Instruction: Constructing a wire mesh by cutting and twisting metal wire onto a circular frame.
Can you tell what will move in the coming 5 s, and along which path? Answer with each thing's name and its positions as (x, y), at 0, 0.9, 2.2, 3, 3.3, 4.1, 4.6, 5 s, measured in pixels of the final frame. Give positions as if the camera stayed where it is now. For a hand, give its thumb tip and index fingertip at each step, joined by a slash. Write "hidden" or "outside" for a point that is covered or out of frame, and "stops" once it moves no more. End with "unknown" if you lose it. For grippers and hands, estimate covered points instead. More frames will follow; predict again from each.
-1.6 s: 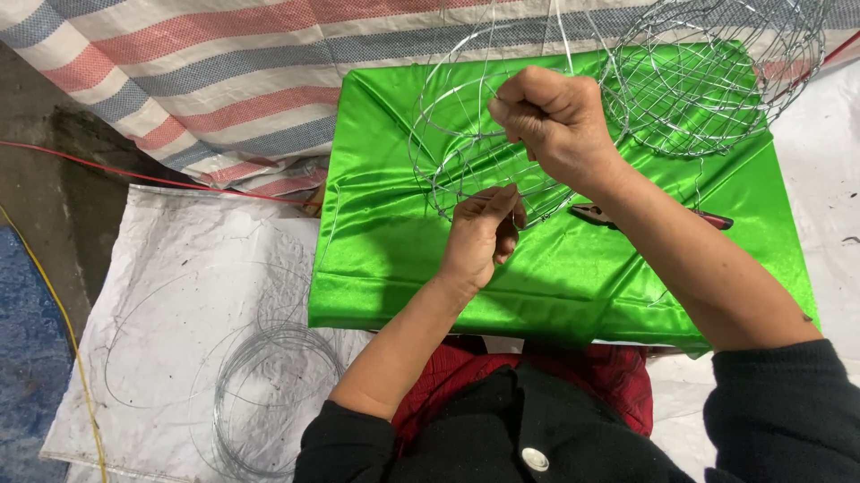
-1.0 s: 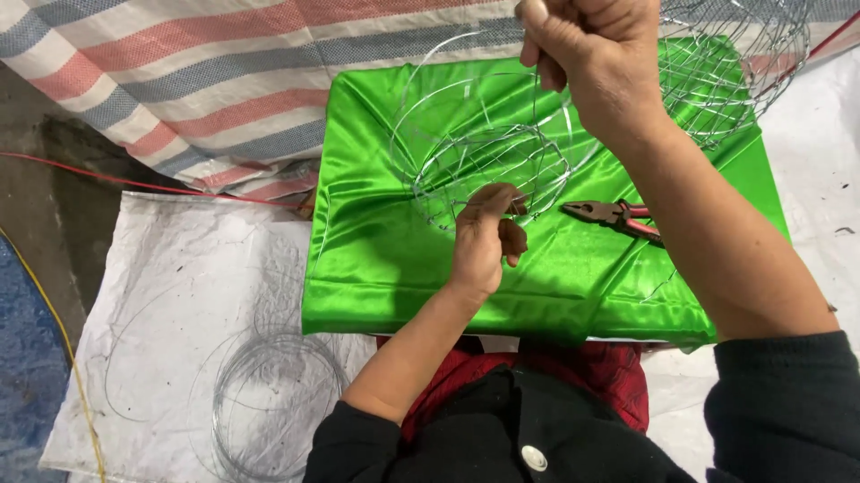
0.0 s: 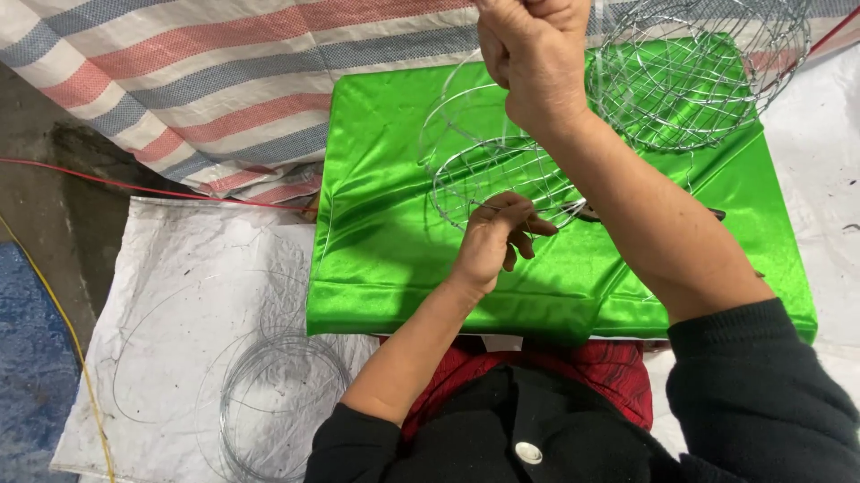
unfinished circular wire mesh frame: (503, 158) (509, 150) (511, 138) (516, 133) (516, 149) (524, 142) (523, 138) (524, 133)
left hand: (524, 207)/(531, 209) (523, 196)/(540, 209) (530, 195)/(554, 206) (551, 208)/(501, 191) (551, 210)/(498, 217) (529, 191)/(523, 192) (528, 204)/(534, 196) (530, 189)/(526, 193)
right hand: outside/(500, 37) (477, 79)/(452, 38) (515, 166)/(514, 168) (528, 150)/(528, 152) (509, 156)/(504, 154) (538, 110)/(545, 116) (509, 133)/(509, 143) (515, 159)/(503, 145)

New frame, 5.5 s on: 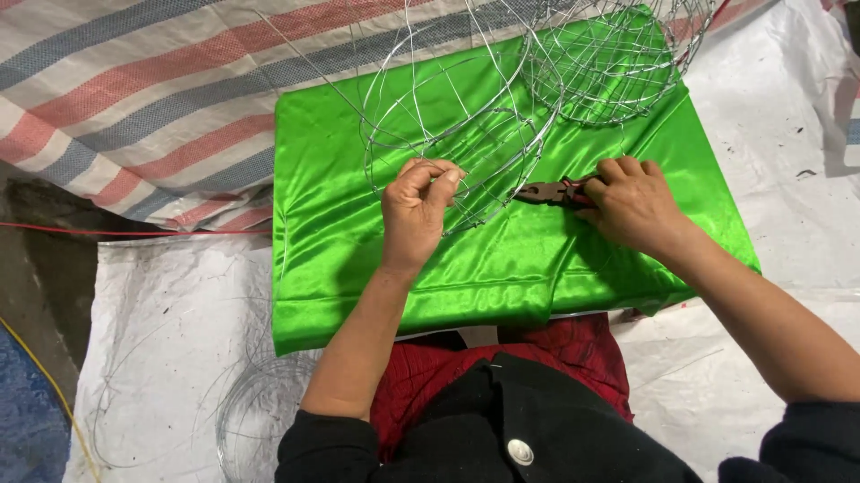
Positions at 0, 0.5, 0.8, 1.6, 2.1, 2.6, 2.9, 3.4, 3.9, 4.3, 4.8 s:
unfinished circular wire mesh frame: (460, 134) (461, 132) (462, 129) (463, 131) (463, 128) (461, 132) (460, 130) (459, 130) (455, 127) (451, 128) (446, 124)
red-handled pliers: (571, 195) (590, 186) (660, 200) (520, 264) (515, 267) (508, 269) (514, 270) (509, 268) (509, 261) (504, 259) (500, 260)
left hand: (457, 174)/(462, 190) (460, 179)/(467, 181) (465, 184)/(473, 181) (477, 173)/(482, 186) (483, 175)/(490, 186) (480, 176)/(485, 187) (475, 174)/(480, 185) (475, 173)/(480, 184) (470, 174)/(475, 186) (469, 177)/(472, 188) (461, 176)/(469, 192)
right hand: (583, 217)/(595, 192) (606, 192)/(609, 195) (662, 238)/(644, 232) (523, 310)/(531, 300) (510, 296)/(526, 302) (493, 303)/(510, 306) (508, 310)/(521, 308) (502, 309)/(507, 300) (516, 301)/(501, 280) (507, 297)/(514, 293) (506, 298)/(490, 277)

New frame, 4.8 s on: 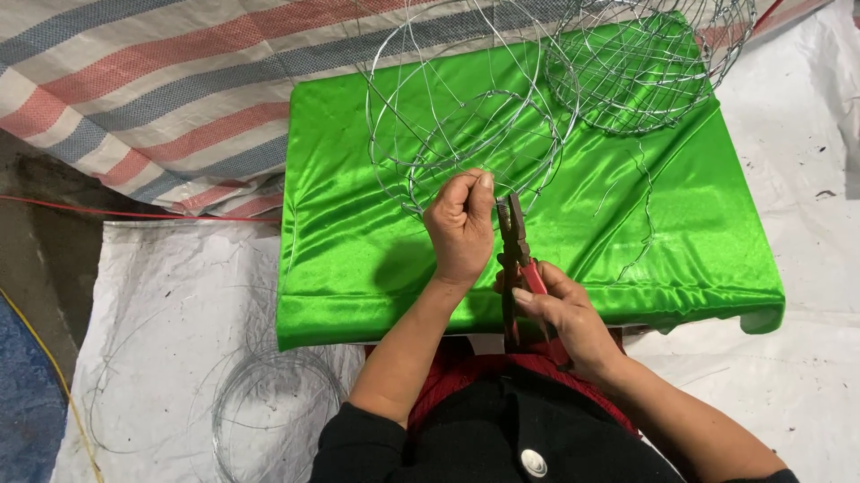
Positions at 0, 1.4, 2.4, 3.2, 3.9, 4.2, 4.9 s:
unfinished circular wire mesh frame: (474, 121) (478, 119) (479, 130) (482, 139) (473, 139) stops
red-handled pliers: (519, 262) (518, 262) (539, 268) (549, 274) (545, 275) (538, 274) (537, 278)
right hand: (522, 301)/(507, 279) (511, 295)/(521, 298) (541, 313)/(542, 310) (547, 312)/(555, 315) (537, 313)/(555, 318) (531, 308)/(548, 312) (536, 314)/(550, 318)

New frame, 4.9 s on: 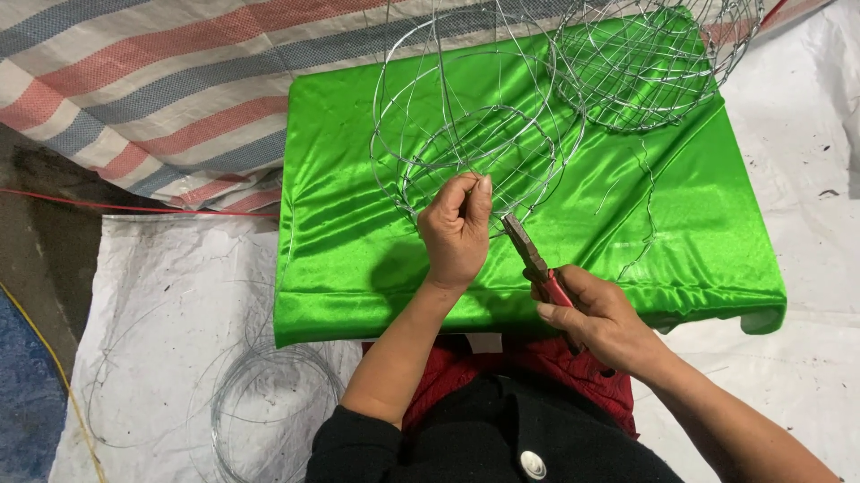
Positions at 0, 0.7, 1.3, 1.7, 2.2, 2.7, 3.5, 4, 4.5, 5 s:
red-handled pliers: (540, 274) (537, 271) (517, 271) (513, 272) (511, 276) (528, 274) (514, 268) (518, 274) (577, 255) (567, 251)
left hand: (483, 179)/(487, 192) (491, 180)/(492, 182) (485, 174)/(489, 180) (485, 175)/(489, 179) (484, 177)/(484, 185) (478, 168)/(481, 181) (470, 163)/(476, 184) (476, 168)/(481, 185) (489, 204)/(487, 205) (490, 257)/(479, 246)
right hand: (538, 311)/(553, 315) (526, 307)/(549, 311) (497, 297)/(513, 311) (497, 295)/(501, 299) (517, 296)/(505, 289) (533, 302)/(518, 294) (514, 299)/(506, 291) (513, 306)/(509, 302) (586, 288)/(597, 271) (562, 271)/(578, 261)

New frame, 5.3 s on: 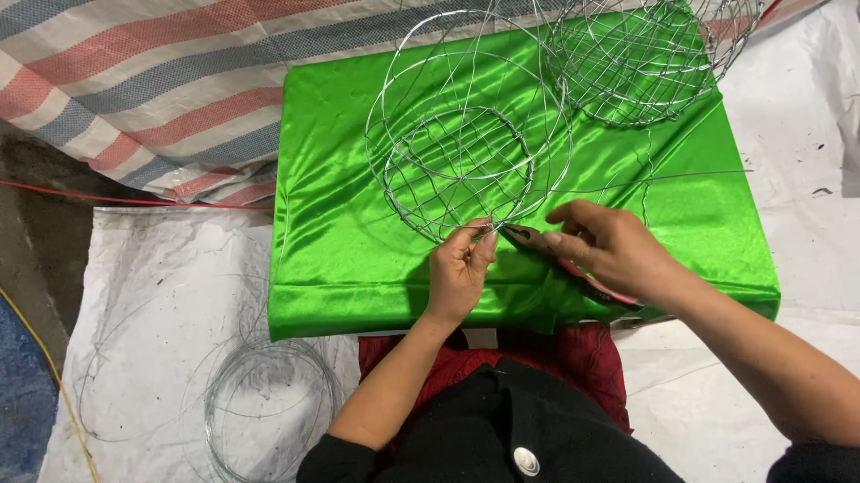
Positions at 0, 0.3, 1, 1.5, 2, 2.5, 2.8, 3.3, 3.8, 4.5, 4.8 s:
unfinished circular wire mesh frame: (465, 142) (468, 139) (450, 128) (454, 133) (462, 125) (486, 130) (491, 130) (488, 136) (488, 138) (489, 135) (481, 140)
left hand: (493, 236)/(491, 223) (497, 226)/(499, 224) (462, 195)/(480, 210) (467, 210)/(476, 222) (469, 217)/(416, 189) (476, 210)/(471, 189) (479, 212)/(487, 199) (481, 219)/(474, 191) (480, 223)/(421, 177) (475, 221)/(448, 185) (471, 228)/(459, 216)
right hand: (550, 244)/(552, 226) (534, 188)/(519, 176) (430, 135)/(463, 138) (421, 124)/(455, 134) (434, 127)/(461, 132) (424, 149)/(455, 145) (420, 145)/(454, 153) (438, 109)/(460, 160) (447, 122)/(454, 159) (436, 112)/(450, 167) (450, 95)/(459, 155)

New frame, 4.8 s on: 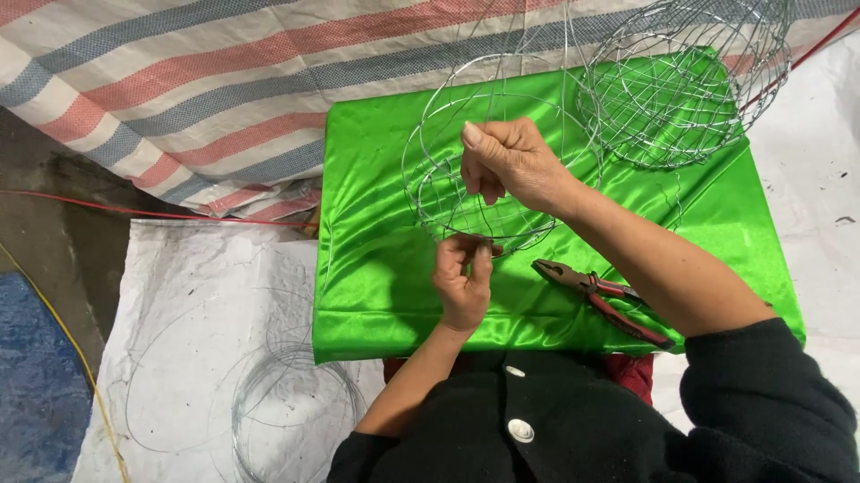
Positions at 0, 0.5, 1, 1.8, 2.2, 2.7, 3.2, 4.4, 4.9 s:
red-handled pliers: (594, 287) (594, 287) (594, 287) (594, 287) (594, 287) (594, 287) (586, 287) (562, 308) (540, 291)
left hand: (487, 244)/(476, 233) (482, 238)/(489, 232) (485, 241)/(497, 233) (484, 237)/(490, 239) (488, 239)/(490, 242) (492, 240)/(503, 237) (487, 261)/(485, 250) (489, 236)/(487, 228) (483, 239)/(481, 234)
right hand: (470, 124)/(477, 177) (459, 131)/(468, 179) (429, 152)/(449, 196) (394, 161)/(418, 201) (411, 149)/(429, 197) (503, 165)/(498, 142) (593, 318)/(604, 294) (586, 332)/(574, 325) (576, 322)/(558, 307)

